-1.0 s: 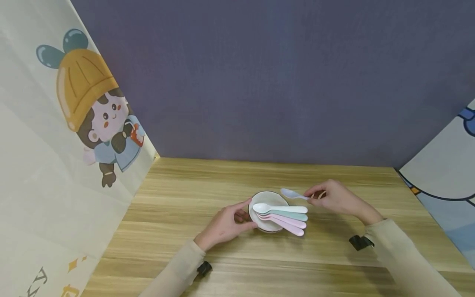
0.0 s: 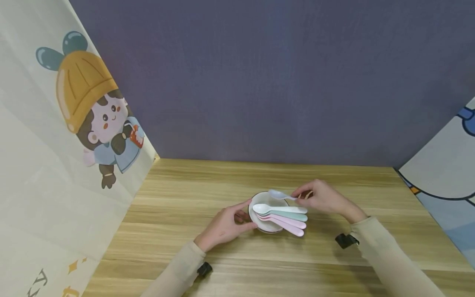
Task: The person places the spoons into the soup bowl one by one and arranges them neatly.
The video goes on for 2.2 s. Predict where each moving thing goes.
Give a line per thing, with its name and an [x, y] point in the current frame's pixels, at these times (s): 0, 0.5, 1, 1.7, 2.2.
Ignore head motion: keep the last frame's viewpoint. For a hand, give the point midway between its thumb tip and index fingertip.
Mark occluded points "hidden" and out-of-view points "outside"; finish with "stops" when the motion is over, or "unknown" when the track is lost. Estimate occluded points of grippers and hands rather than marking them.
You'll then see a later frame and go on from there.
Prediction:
pale lavender plastic spoon: [288, 197] [284, 199] [281, 201] [276, 204] [274, 206]
right hand: [297, 202] [292, 204] [286, 204] [283, 206] [282, 207]

